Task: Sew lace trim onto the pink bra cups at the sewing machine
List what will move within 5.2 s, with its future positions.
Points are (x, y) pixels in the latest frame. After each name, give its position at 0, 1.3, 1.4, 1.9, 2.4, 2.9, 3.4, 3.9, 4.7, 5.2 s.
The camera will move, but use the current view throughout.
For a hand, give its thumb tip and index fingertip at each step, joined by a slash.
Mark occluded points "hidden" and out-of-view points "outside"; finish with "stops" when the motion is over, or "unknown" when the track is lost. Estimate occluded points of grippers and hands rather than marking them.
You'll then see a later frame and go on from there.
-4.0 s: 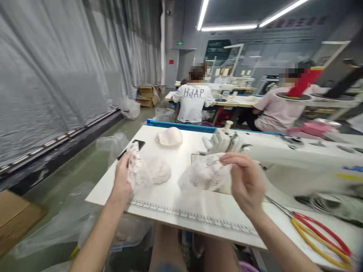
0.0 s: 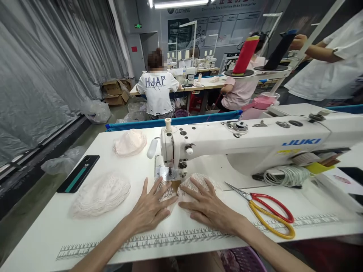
white lace cup piece: (165, 193) (156, 194) stops
sheer mesh lining piece: hidden hidden hidden (233, 173) (325, 256) outside (214, 263) (200, 199) (209, 204) (209, 204)
left hand: (170, 211)/(180, 197) (193, 232)/(204, 219) (202, 216)/(216, 206) (212, 162)/(215, 160) (299, 219)/(282, 213) outside (208, 254)/(213, 257) (191, 186)/(192, 179) (203, 187)/(219, 178) (200, 166)/(206, 160)
right hand: (193, 212)/(180, 204) (210, 152)/(211, 146) (212, 153)/(212, 147) (273, 181)/(256, 176) outside outside/(235, 250) (223, 244)/(228, 257) (216, 189)/(218, 193) (216, 164)/(214, 162) (230, 166)/(227, 169)

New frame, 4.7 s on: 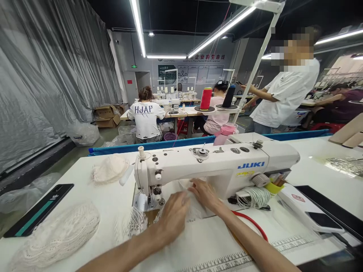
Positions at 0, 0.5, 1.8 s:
sheer mesh lining piece: (188, 190) (194, 195) outside
left hand: (176, 213)/(192, 202) (177, 189)/(184, 183) outside
right hand: (192, 187)/(191, 184) (202, 188)/(200, 191) outside

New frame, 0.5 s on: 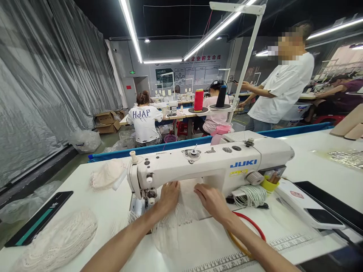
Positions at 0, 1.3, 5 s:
sheer mesh lining piece: (188, 196) outside (297, 204)
left hand: (174, 192)/(180, 185) outside (183, 257)/(188, 252)
right hand: (197, 189)/(196, 193) outside (188, 187)/(189, 191)

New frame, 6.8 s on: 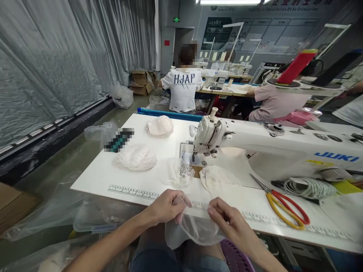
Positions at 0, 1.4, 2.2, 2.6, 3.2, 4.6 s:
white lace cup piece: (178, 173) (189, 180) (190, 183) (190, 183) (191, 181) (198, 172)
sheer mesh lining piece: (193, 225) (191, 182) (191, 185) (192, 185) (192, 182) (200, 178)
left hand: (185, 205)/(191, 208) (191, 165)/(189, 170) (188, 165)/(189, 168) (187, 164)/(188, 167) (193, 165)/(194, 168) (204, 191)/(195, 180)
right hand: (209, 208)/(213, 219) (201, 169)/(201, 170) (205, 171)/(196, 169) (203, 170)/(196, 169) (202, 171)/(197, 170) (203, 187)/(201, 179)

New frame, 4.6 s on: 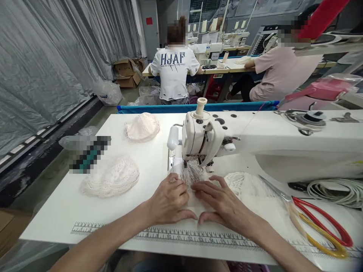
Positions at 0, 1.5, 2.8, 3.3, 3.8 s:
white lace cup piece: (191, 183) (188, 184) (182, 168) (181, 164) (180, 162)
sheer mesh lining piece: (192, 196) (191, 195) (185, 173) (184, 170) (184, 166)
left hand: (198, 218)/(186, 199) (188, 195)/(192, 200) (184, 173)/(187, 173) (184, 173)/(188, 171) (182, 176)/(184, 179)
right hand: (195, 214)/(194, 197) (200, 204)/(197, 206) (190, 181)/(188, 165) (192, 183)/(187, 168) (193, 182)/(189, 172)

